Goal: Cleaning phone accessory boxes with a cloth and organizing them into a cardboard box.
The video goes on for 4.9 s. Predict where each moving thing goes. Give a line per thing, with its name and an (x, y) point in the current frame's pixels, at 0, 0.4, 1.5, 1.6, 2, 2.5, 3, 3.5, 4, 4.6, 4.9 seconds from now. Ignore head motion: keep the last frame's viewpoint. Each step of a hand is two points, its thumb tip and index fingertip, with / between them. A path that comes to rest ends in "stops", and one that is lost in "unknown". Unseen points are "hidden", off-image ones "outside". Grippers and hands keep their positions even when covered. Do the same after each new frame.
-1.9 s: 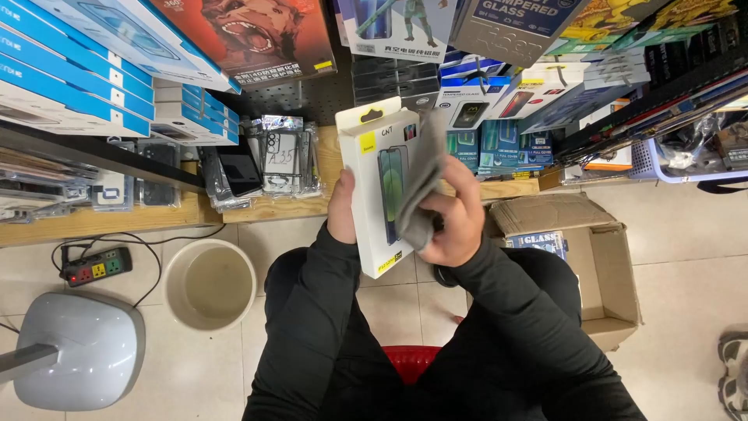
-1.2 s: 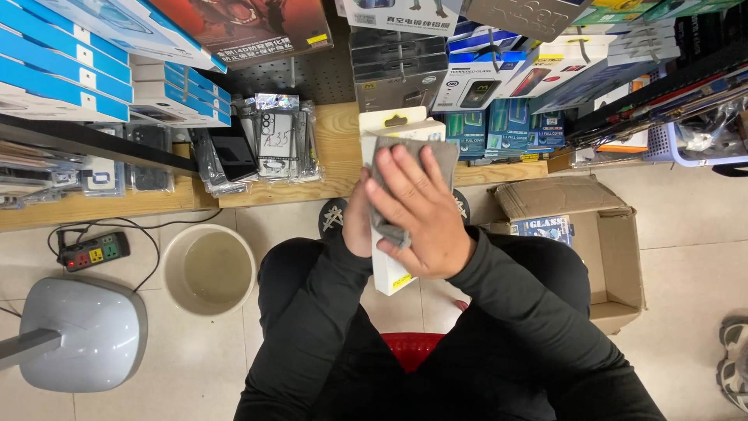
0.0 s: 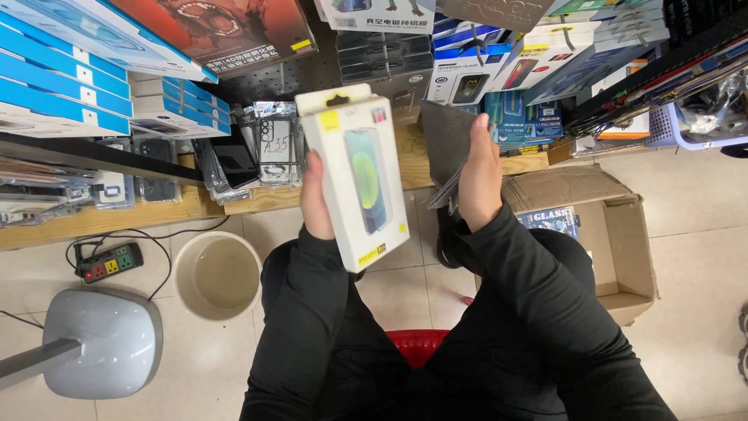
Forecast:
white screen protector box: (360, 181) (320, 177) (396, 205) (394, 200) (398, 201) (376, 198) (373, 193) (391, 202) (392, 177) (326, 159) (295, 156)
gray cleaning cloth: (446, 150) (376, 195) (422, 173) (403, 196) (403, 180) (384, 205) (381, 202) (445, 143) (439, 148) (376, 200) (365, 223)
left hand: (312, 149)/(354, 125) (264, 143)/(313, 105) (328, 151)/(370, 128) (316, 164)/(349, 145) (310, 179)/(342, 159) (344, 163)/(387, 138) (350, 164)/(395, 140) (348, 180)/(392, 165) (372, 166)/(368, 135) (312, 141)/(305, 119) (270, 141)/(275, 123)
right hand: (483, 116)/(471, 130) (390, 226)/(365, 178) (380, 241)/(378, 177) (358, 270)/(355, 205) (374, 261)/(359, 186) (358, 269)/(339, 209) (362, 261)/(343, 207) (457, 141)/(444, 99) (464, 158)/(425, 110) (384, 235)/(361, 181) (378, 264)/(353, 212)

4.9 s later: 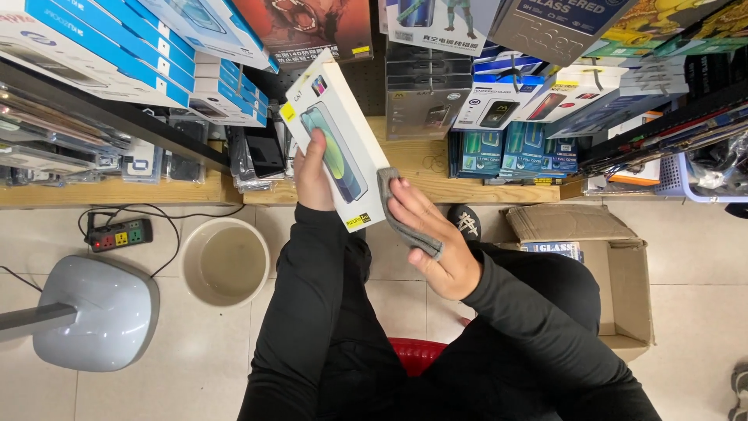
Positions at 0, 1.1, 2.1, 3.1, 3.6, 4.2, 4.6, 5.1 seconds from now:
white screen protector box: (337, 149) (363, 156) (394, 161) (354, 153) (411, 177) (365, 151) (391, 145) (368, 152)
gray cleaning cloth: (400, 214) (415, 190) (467, 186) (420, 207) (499, 159) (425, 205) (474, 157) (437, 185)
left hand: (320, 130)/(321, 117) (352, 140)/(345, 128) (429, 188)/(395, 140) (408, 174)/(371, 123) (426, 203)/(409, 160) (422, 173)/(382, 125) (402, 170)/(386, 139) (333, 146)/(360, 121)
right hand: (408, 253)/(389, 203) (414, 220)/(409, 169) (494, 176)/(487, 135) (432, 178)/(418, 170) (535, 148)/(516, 113) (439, 171)/(425, 169) (501, 149)/(480, 137) (455, 227)/(422, 174)

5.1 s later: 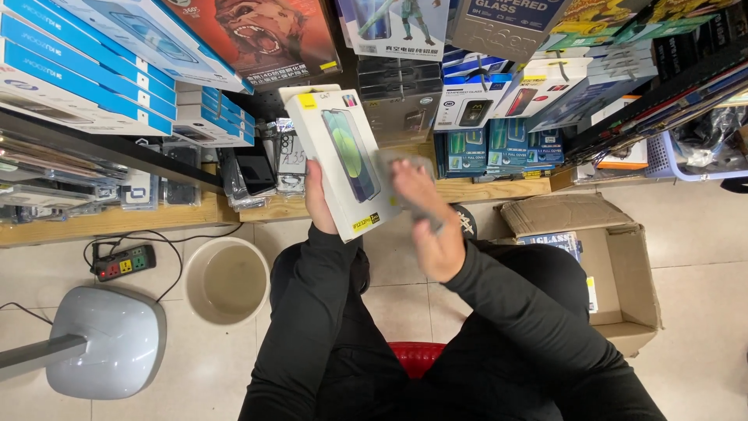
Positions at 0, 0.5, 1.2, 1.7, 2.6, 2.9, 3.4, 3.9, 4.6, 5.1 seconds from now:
white screen protector box: (345, 161) (413, 200) (349, 164) (403, 199) (411, 205) (402, 174) (362, 159) (419, 209) (368, 163) (425, 210)
gray cleaning cloth: (407, 187) (431, 156) (362, 237) (415, 172) (429, 165) (457, 157) (389, 195) (430, 151) (402, 201) (439, 141)
left hand: (309, 159)/(336, 132) (407, 195)/(430, 173) (336, 155)/(322, 127) (400, 184)/(381, 138) (416, 187)/(395, 139) (391, 171)/(350, 132) (321, 144)/(367, 128) (407, 194)/(438, 181) (330, 157)/(369, 139) (418, 200)/(428, 168)
right hand: (426, 226)/(393, 178) (420, 200)/(419, 140) (381, 282)/(354, 235) (420, 222)/(407, 166) (443, 204)/(427, 157) (482, 175)/(462, 150) (401, 268)/(364, 210) (413, 199)/(417, 136) (399, 264)/(374, 202) (438, 172)/(444, 108)

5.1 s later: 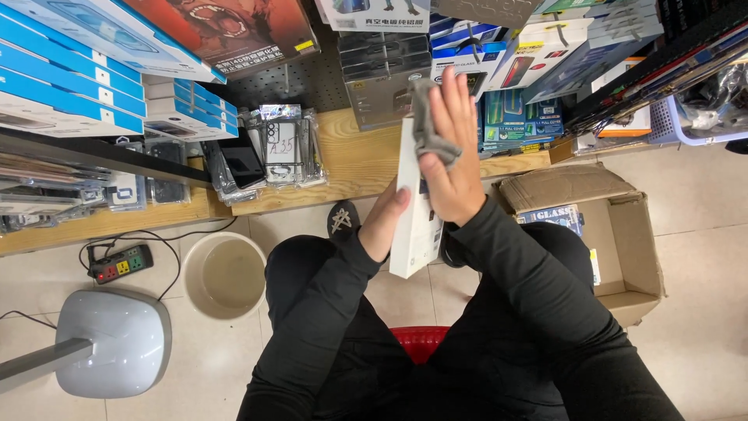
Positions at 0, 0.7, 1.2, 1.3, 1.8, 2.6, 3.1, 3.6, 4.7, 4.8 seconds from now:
white screen protector box: (418, 196) (332, 144) (381, 163) (397, 178) (428, 199) (368, 195) (330, 166) (387, 215) (381, 223) (378, 217)
gray cleaning cloth: (428, 123) (353, 218) (382, 188) (397, 170) (465, 109) (377, 191) (360, 223) (426, 135) (416, 152) (420, 158)
left hand: (410, 188)/(420, 151) (285, 151)/(337, 121) (348, 156)/(394, 149) (372, 160)/(403, 147) (413, 195)/(433, 158) (314, 158)/(355, 133) (277, 154)/(315, 118) (342, 172)/(382, 143) (340, 182)/(373, 143) (335, 176)/(375, 135)
right hand: (429, 157)/(432, 85) (348, 275)/(327, 224) (368, 239)/(355, 184) (386, 218)/(376, 158) (475, 106)/(464, 70) (356, 249)/(340, 195) (343, 279)/(320, 237) (433, 149)/(426, 101) (426, 188)/(396, 150) (437, 171)/(406, 141)

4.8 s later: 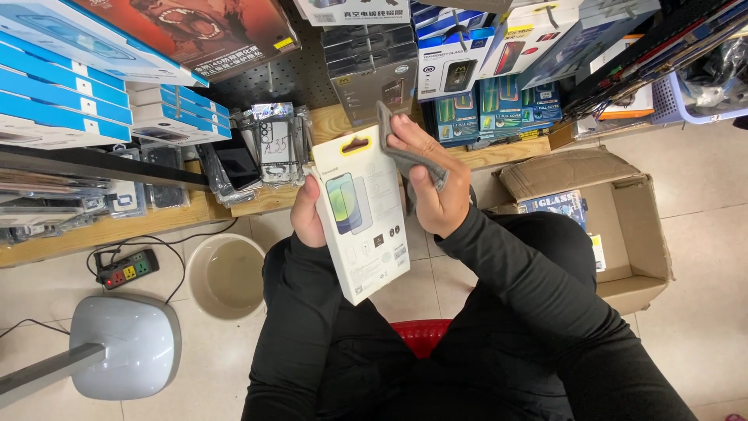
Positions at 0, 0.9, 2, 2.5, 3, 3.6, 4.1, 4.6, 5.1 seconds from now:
white screen protector box: (363, 216) (385, 221) (312, 166) (377, 218) (387, 220) (281, 170) (315, 157) (317, 190) (256, 174)
gray cleaning cloth: (403, 154) (387, 168) (343, 237) (384, 166) (387, 155) (397, 213) (424, 165) (424, 157) (393, 198)
left hand: (316, 178)/(357, 134) (360, 184)/(369, 148) (260, 142)/(285, 111) (343, 155)/(381, 139) (349, 153)/(386, 138) (202, 153)/(220, 129) (315, 165)/(329, 136) (419, 210)/(392, 226) (355, 171)/(284, 161)
right hand: (420, 168)/(388, 138) (390, 226)/(361, 169) (336, 316)/(303, 259) (361, 222)/(355, 158) (379, 199)/(365, 136) (438, 216)/(364, 194) (449, 168)/(428, 143) (450, 154)/(414, 134) (422, 176)/(394, 166)

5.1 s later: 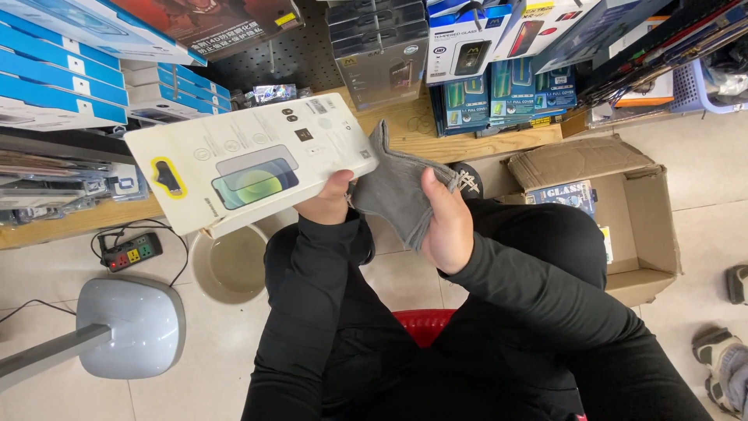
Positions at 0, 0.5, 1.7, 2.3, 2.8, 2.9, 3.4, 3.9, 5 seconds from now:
white screen protector box: (255, 161) (276, 141) (379, 150) (325, 125) (393, 165) (373, 145) (326, 118) (337, 130) (380, 149)
gray cleaning cloth: (397, 189) (421, 163) (449, 112) (358, 211) (421, 119) (387, 167) (400, 207) (426, 166) (386, 146)
left hand: (358, 159)/(284, 148) (244, 143)/(270, 122) (368, 162)/(359, 107) (313, 136)/(292, 97) (396, 157)/(361, 101) (361, 142)/(334, 98) (317, 125)/(309, 105) (307, 138)/(322, 104) (346, 145)/(393, 126)
right hand: (428, 167)/(398, 156) (443, 167)/(407, 145) (496, 113)/(470, 89) (382, 272)/(343, 223) (424, 176)/(402, 115) (401, 220)/(371, 168) (438, 217)/(380, 191) (455, 123)/(464, 135) (374, 200)/(365, 134)

